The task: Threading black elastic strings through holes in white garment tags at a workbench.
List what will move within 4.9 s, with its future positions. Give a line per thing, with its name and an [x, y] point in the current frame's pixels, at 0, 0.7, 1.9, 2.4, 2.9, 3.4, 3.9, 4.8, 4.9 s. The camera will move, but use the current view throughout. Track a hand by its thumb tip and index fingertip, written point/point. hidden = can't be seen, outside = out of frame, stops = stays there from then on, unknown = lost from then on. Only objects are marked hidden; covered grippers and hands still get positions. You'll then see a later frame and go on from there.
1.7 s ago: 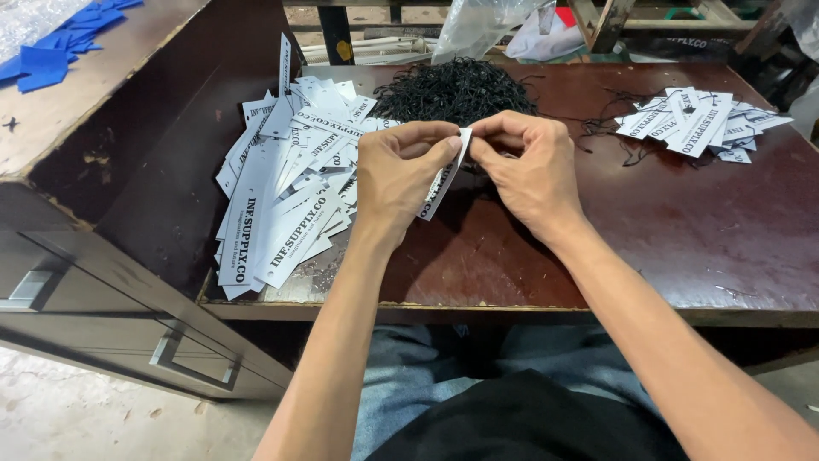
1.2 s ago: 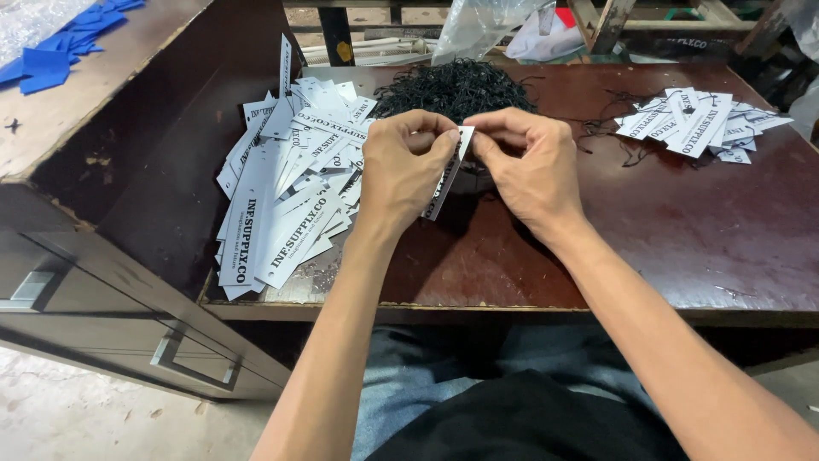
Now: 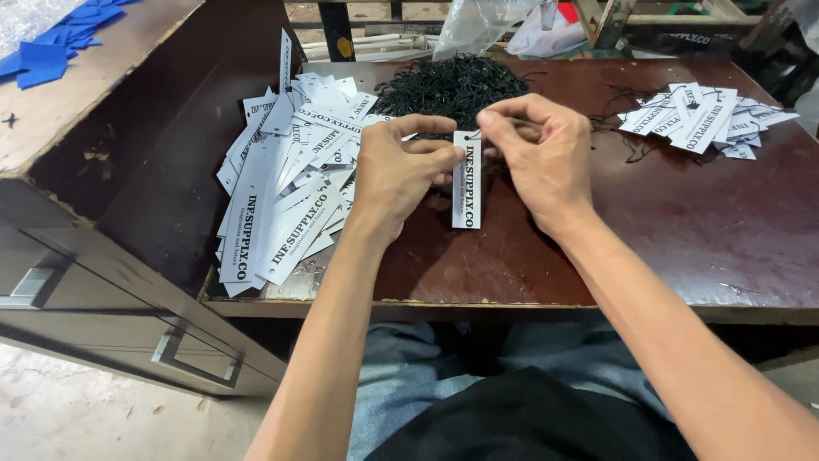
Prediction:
white garment tag: [467, 179] [435, 170] [450, 135] [657, 66] [692, 112] [695, 121] stops
black elastic string: [476, 133] [486, 120] [418, 107] hidden hidden hidden hidden hidden hidden
black elastic string: hidden hidden hidden hidden hidden hidden [461, 159] [453, 131] [453, 141]
left hand: [461, 152]/[453, 128] [422, 142]/[419, 121] [423, 114]/[412, 113] [432, 123]/[431, 125] [426, 123]/[430, 129] [451, 155]/[457, 155] [443, 150]/[451, 152] [447, 99]/[452, 81] [453, 95]/[443, 77]
right hand: [481, 113]/[480, 112] [552, 97]/[551, 98] [493, 165]/[490, 174] [660, 101]/[664, 108] [699, 103]/[695, 123] [496, 146]/[485, 138] [472, 159]/[468, 158] [446, 139]/[450, 152] [452, 157]/[451, 171]

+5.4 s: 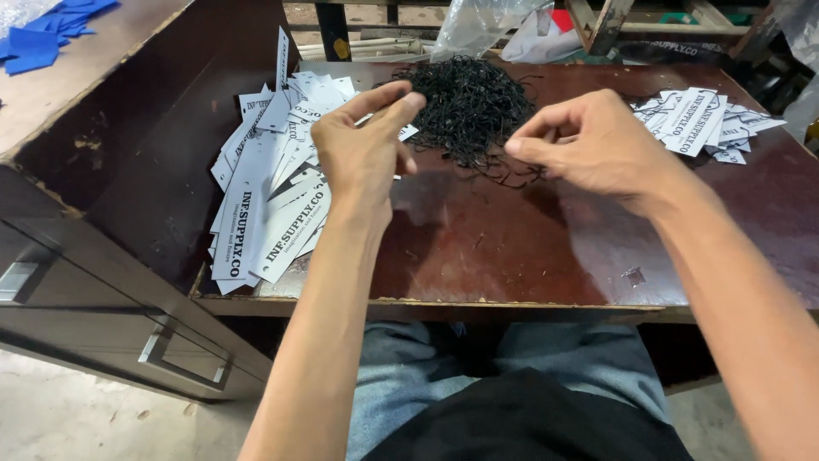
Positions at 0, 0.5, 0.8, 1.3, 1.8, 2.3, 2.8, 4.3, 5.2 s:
white garment tag: hidden hidden [385, 124] [390, 123] [447, 139] [465, 163] [489, 173] [495, 163] [499, 156]
black elastic string: [504, 146] [544, 128] [523, 137] [513, 137] [485, 146] [486, 135] [486, 137] [452, 121] [475, 135]
left hand: [422, 99]/[412, 91] [396, 140]/[406, 138] [394, 127]/[408, 119] [378, 141]/[395, 151] [441, 150]/[445, 142] [473, 155]/[484, 130] [478, 152]/[479, 129] [425, 109]/[426, 109] [454, 152]/[458, 149]
right hand: [507, 153]/[506, 159] [549, 105]/[550, 117] [526, 113]/[535, 121] [504, 110]/[516, 105] [483, 139]/[483, 136] [479, 137]/[477, 137] [490, 144]/[478, 138] [486, 147]/[487, 136] [491, 138]/[502, 128]

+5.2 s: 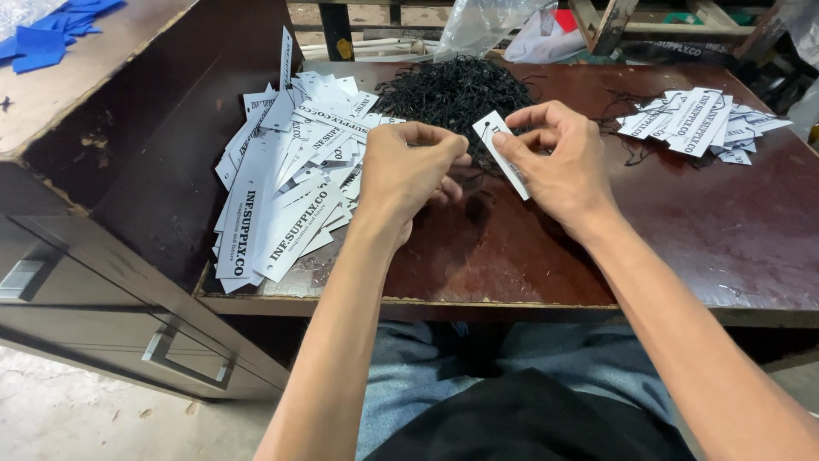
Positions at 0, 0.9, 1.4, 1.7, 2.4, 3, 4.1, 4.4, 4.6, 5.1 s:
white garment tag: [503, 155] [470, 126] [648, 84] [689, 112] stops
black elastic string: [479, 134] [444, 99] hidden hidden hidden hidden hidden hidden hidden hidden
black elastic string: hidden hidden hidden hidden [457, 162] [469, 130] [500, 120] [518, 115] [524, 118] [552, 103]
left hand: [457, 151]/[461, 148] [443, 118]/[451, 112] [447, 120]/[451, 119] [442, 119]/[451, 157] [437, 140]/[447, 148] [470, 145]/[469, 116] [480, 142]/[465, 166] [477, 143]/[463, 157] [477, 157]/[484, 163] [434, 106]/[435, 108]
right hand: [494, 138]/[505, 127] [499, 153]/[493, 144] [623, 126]/[629, 117] [669, 100]/[685, 121] [461, 159]/[452, 158] [470, 117]/[465, 116] [513, 100]/[523, 87] [538, 86]/[556, 77] [554, 85]/[570, 72] [558, 91]/[567, 78]

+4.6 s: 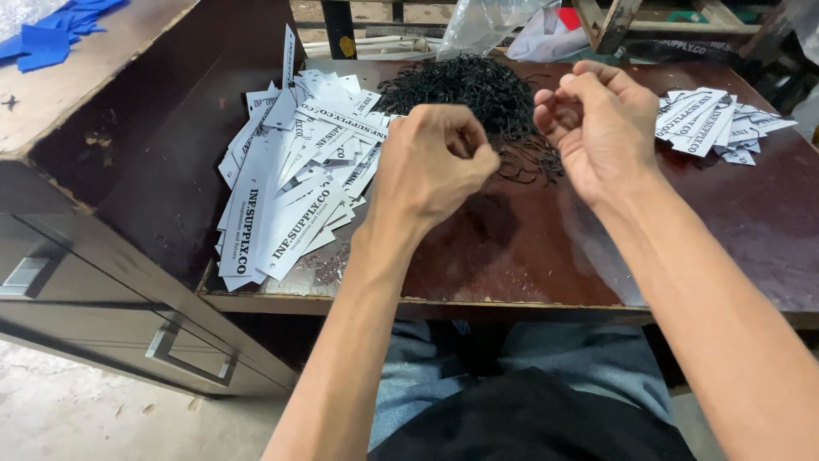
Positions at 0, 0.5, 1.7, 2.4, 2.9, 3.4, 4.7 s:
white garment tag: hidden hidden hidden hidden [351, 99] [378, 91] [474, 115]
black elastic string: [527, 118] [555, 102] [527, 112] [507, 134] [494, 142] [487, 148] [464, 161]
left hand: [480, 156]/[487, 163] [437, 105]/[438, 107] [389, 145]/[378, 127] [395, 161]/[386, 144] [372, 139]/[380, 137] [365, 101]/[371, 105] [449, 144]/[464, 130]
right hand: [558, 84]/[573, 71] [562, 90]/[570, 77] [523, 101]/[539, 89] [504, 127]/[519, 113] [496, 136]/[504, 126] [481, 151]/[486, 135] [458, 166]/[475, 148]

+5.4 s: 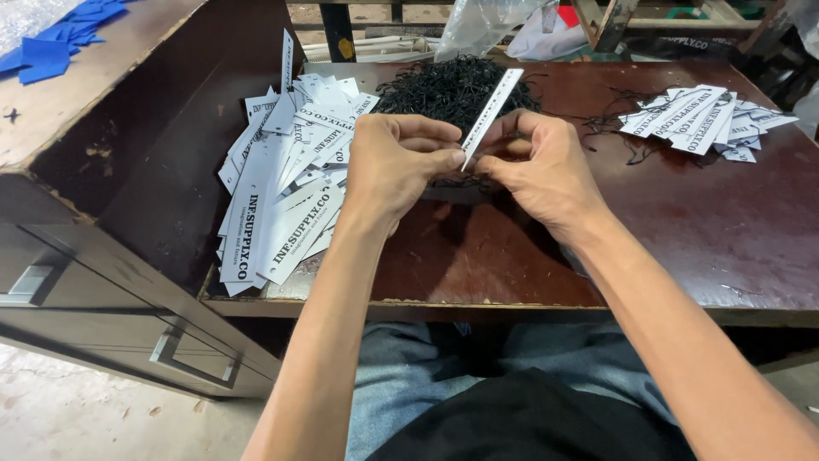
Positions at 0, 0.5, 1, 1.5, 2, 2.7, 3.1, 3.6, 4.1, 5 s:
white garment tag: [490, 119] [474, 116] [467, 116] [458, 118] [413, 128] [411, 116] [475, 140] [477, 159] [586, 96] [689, 116]
black elastic string: [470, 164] [463, 158] [460, 158] [464, 145] [472, 143] [465, 149] [473, 179] hidden hidden hidden
left hand: [454, 161]/[455, 135] [453, 157]/[454, 131] [454, 147]/[455, 125] [454, 130]/[447, 122] [411, 145]/[409, 136] [411, 129]/[403, 123] [461, 154]/[465, 140] [467, 145]/[458, 137] [433, 119]/[433, 124] [435, 134]/[444, 165]
right hand: [458, 164]/[471, 142] [461, 149]/[492, 117] [447, 160]/[453, 145] [466, 143]/[463, 131] [534, 107]/[538, 104] [499, 152]/[499, 136] [506, 111]/[502, 115] [520, 163]/[519, 171] [606, 128]/[599, 128] [567, 121]/[563, 117]

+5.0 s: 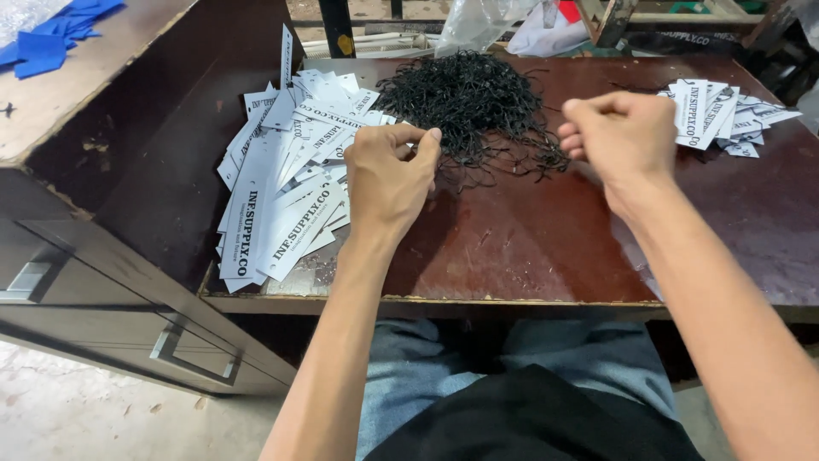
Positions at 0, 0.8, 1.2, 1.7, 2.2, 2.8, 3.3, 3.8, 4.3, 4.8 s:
white garment tag: hidden hidden hidden hidden [397, 143] [397, 143] [397, 143] [397, 143] [397, 143] [388, 124]
black elastic string: hidden [466, 145] [482, 120] [496, 113] [496, 111] [476, 128] [465, 133] [472, 135] [479, 149] [476, 148]
left hand: [435, 129]/[445, 160] [449, 143]/[454, 144] [468, 140]/[483, 110] [448, 130]/[459, 136] [486, 107]/[493, 120] [411, 106]/[395, 99] [447, 124]/[440, 113] [463, 135]/[467, 124] [395, 158]/[386, 136] [373, 141]/[384, 137]
right hand: [569, 116]/[565, 112] [468, 136]/[476, 145] [481, 109]/[483, 98] [493, 107]/[496, 103] [486, 120]/[493, 115] [513, 140]/[510, 137] [473, 146]/[468, 122] [464, 137]/[465, 132] [483, 137]/[484, 130] [482, 143]/[483, 130]

